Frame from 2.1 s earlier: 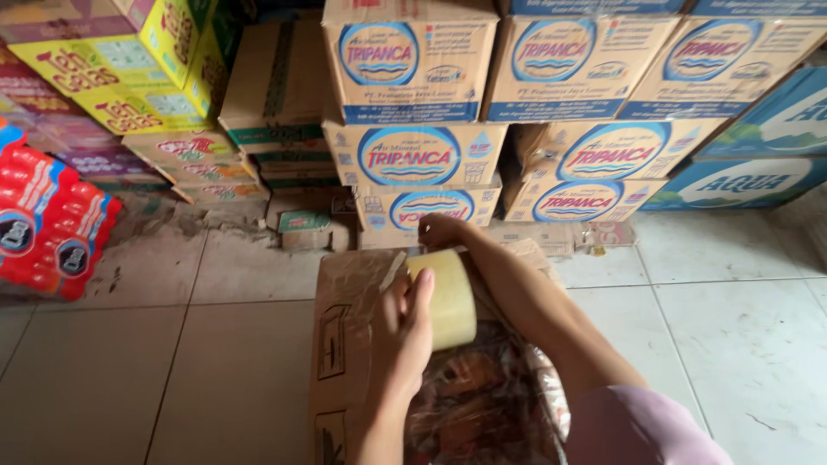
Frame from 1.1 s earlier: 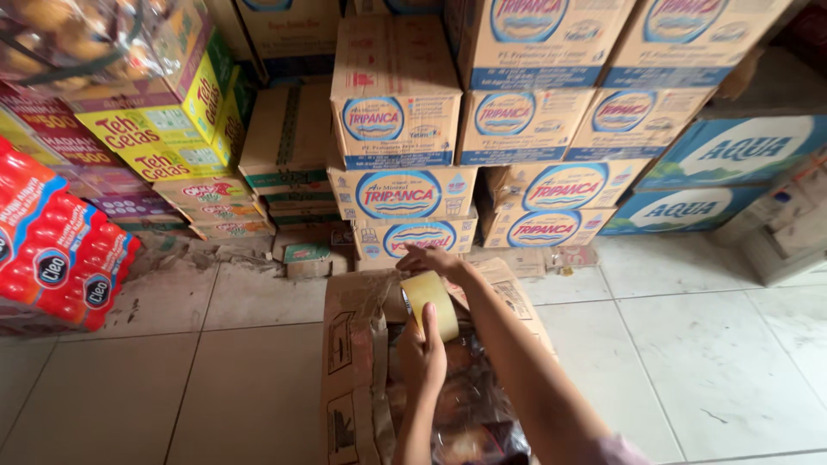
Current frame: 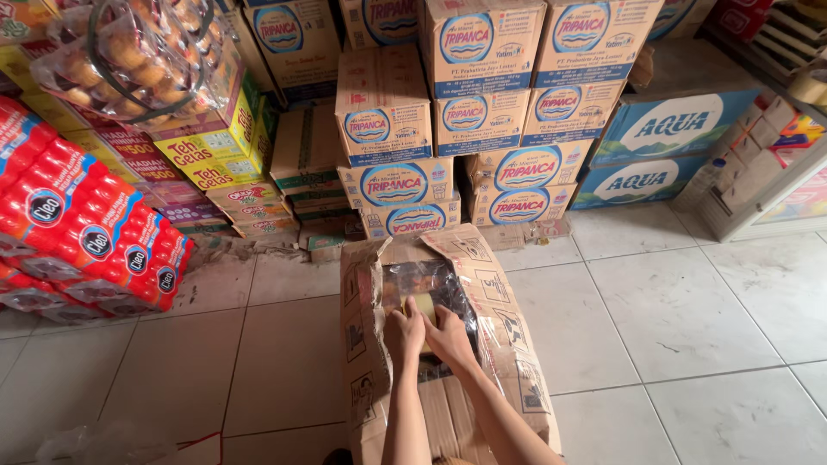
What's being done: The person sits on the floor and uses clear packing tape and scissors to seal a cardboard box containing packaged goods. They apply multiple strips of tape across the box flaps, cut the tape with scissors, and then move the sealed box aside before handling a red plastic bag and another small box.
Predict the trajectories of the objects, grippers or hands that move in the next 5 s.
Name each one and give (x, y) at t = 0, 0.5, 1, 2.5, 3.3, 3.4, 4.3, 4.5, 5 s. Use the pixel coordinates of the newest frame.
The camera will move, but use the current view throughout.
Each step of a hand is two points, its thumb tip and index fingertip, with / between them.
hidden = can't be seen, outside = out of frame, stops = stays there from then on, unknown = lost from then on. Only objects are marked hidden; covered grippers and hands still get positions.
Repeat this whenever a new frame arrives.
roll of clear packing tape: (419, 310) (427, 369) (426, 398) outside outside outside outside outside outside
left hand: (411, 294)/(407, 318) (419, 346)/(410, 363) (423, 386)/(420, 384) (428, 437)/(425, 462) (425, 419)/(431, 453) (426, 431)/(431, 456) (431, 446)/outside (425, 427)/(420, 456) (426, 435)/(418, 462)
right hand: (422, 315)/(432, 325) (441, 406)/(444, 380) (436, 463)/(458, 403) (440, 457)/outside (431, 430)/(431, 438) (436, 437)/(432, 431) (437, 448)/outside (430, 433)/(441, 455) (429, 451)/(440, 459)

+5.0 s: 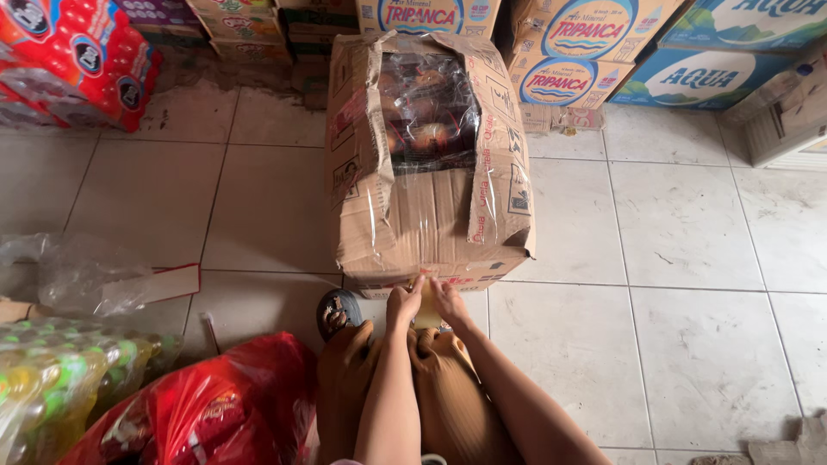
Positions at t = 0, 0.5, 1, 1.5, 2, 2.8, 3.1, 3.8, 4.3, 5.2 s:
roll of clear packing tape: (425, 306) (430, 325) (439, 354) (439, 354) (439, 354) (438, 304) (436, 303) (436, 305) (433, 315) (405, 390)
white-handled scissors: hidden outside outside outside (482, 365) (484, 288) (474, 285) (474, 286) (473, 297) (479, 365)
left hand: (428, 262)/(412, 289) (449, 321)/(415, 295) outside outside (435, 427)/(425, 416) (437, 303)/(415, 302) (439, 310)/(419, 305) (434, 311)/(420, 309) (432, 318)/(423, 315) (392, 390)/(380, 373)
right hand: (426, 280)/(434, 292) (457, 385)/(456, 369) outside outside (510, 398)/(511, 375) (501, 305)/(496, 283) (485, 303)/(483, 281) (489, 293)/(488, 282) (480, 314)/(486, 296) (499, 383)/(491, 374)

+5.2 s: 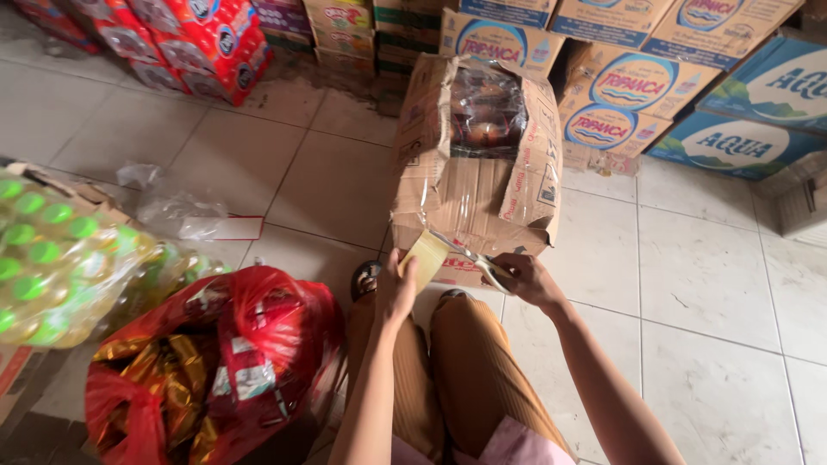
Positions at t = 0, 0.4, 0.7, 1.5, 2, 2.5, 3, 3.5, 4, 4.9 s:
roll of clear packing tape: (421, 261) (384, 306) (346, 317) (425, 346) (387, 348) (356, 354) (337, 374) (309, 389) (309, 404) (302, 390)
white-handled scissors: (478, 262) (461, 322) (466, 380) (478, 409) (478, 409) (478, 409) (478, 409) (478, 409) (478, 409) (434, 397)
left hand: (413, 253)/(406, 249) (397, 313)/(384, 306) (347, 325)/(337, 322) (433, 368)/(420, 359) (409, 366)/(393, 356) (381, 371)/(368, 367) (348, 374)/(351, 374) (313, 387)/(323, 388) (303, 402)/(324, 401) (299, 389)/(305, 384)
right hand: (491, 277)/(487, 272) (478, 335)/(475, 318) (492, 392)/(484, 372) (450, 344)/(449, 323) (417, 375)/(410, 361) (391, 373)/(388, 330) (354, 370)/(388, 305) (331, 369)/(333, 341) (325, 385)/(319, 365) (437, 409)/(430, 382)

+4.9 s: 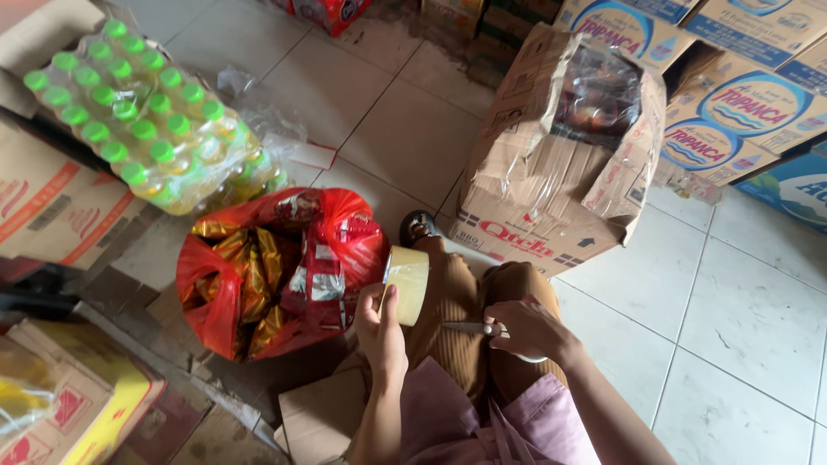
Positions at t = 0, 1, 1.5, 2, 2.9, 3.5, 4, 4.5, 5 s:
roll of clear packing tape: (404, 285) (128, 77) (104, 40) (103, 55) hidden hidden hidden hidden hidden
white-handled scissors: (498, 332) (228, 107) (170, 65) (180, 91) (180, 91) hidden hidden hidden hidden
left hand: (390, 289)/(392, 288) (172, 100)/(151, 98) (143, 70)/(123, 48) (250, 109)/(233, 85) (489, 174)/(493, 141) (499, 199)/(523, 181) (471, 220)/(489, 199) (491, 201)/(517, 205) (567, 78)/(564, 42)
right hand: (492, 345)/(490, 323) (228, 102)/(223, 94) (174, 78)/(163, 53) (264, 122)/(252, 96) (523, 166)/(552, 143) (529, 194)/(516, 173) (547, 247)/(536, 222) (562, 254)/(551, 230) (612, 77)/(642, 56)

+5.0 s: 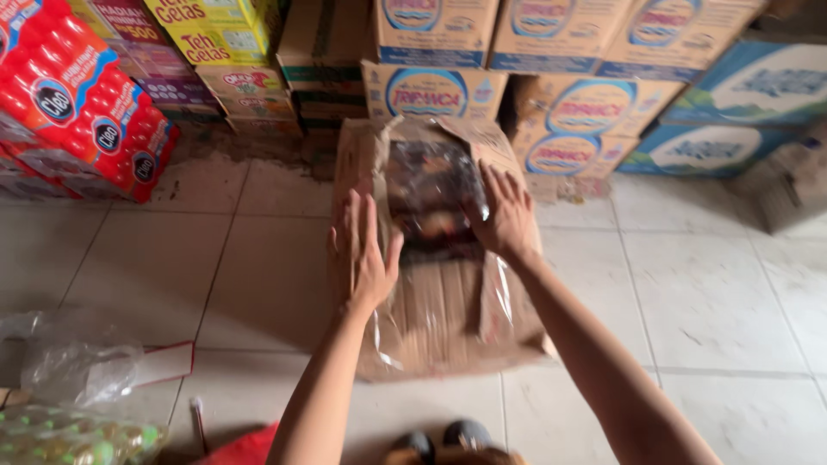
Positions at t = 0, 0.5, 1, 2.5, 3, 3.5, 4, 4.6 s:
large Qtela cardboard box of packaged goods: (439, 245) (439, 245) (439, 245) (459, 214) (482, 237) (542, 266) (598, 295) (705, 380)
left hand: (401, 235)/(370, 194) (398, 132)/(372, 111) (395, 110)/(379, 87) (385, 194)/(371, 230) (519, 290)/(516, 326) (699, 339)/(698, 370) outside outside
right hand: (462, 198)/(484, 156) (436, 136)/(465, 110) (433, 112)/(460, 86) (493, 65)/(488, 62) (541, 125)/(514, 105) (626, 171)/(574, 155) (736, 215)/(668, 191) outside

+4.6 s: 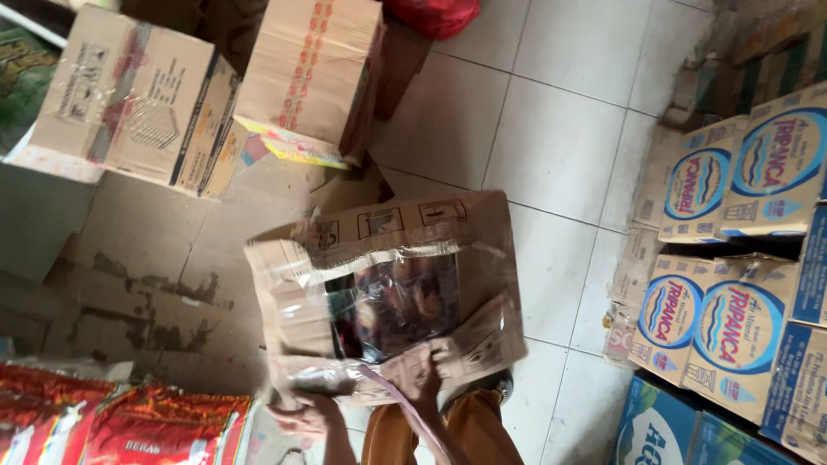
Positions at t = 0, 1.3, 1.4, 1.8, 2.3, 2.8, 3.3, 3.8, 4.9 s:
large Qtela cardboard box of packaged goods: (388, 300) (407, 274) (408, 275) (411, 253) (405, 251) (396, 233) (365, 223) (392, 216) (401, 210)
left hand: (275, 379)/(247, 404) (411, 327)/(369, 357) (410, 327)/(370, 355) (406, 291)/(362, 320) (396, 284)/(352, 314) (316, 317)/(292, 326) (265, 316)/(271, 302) (276, 300)/(281, 284) (387, 253)/(355, 264)
right hand: (386, 374)/(418, 352) (489, 317)/(477, 311) (498, 316)/(486, 310) (498, 282)/(483, 278) (486, 282)/(472, 275) (322, 236)/(310, 228) (256, 206)/(248, 186) (286, 174)/(285, 157) (338, 182)/(324, 169)

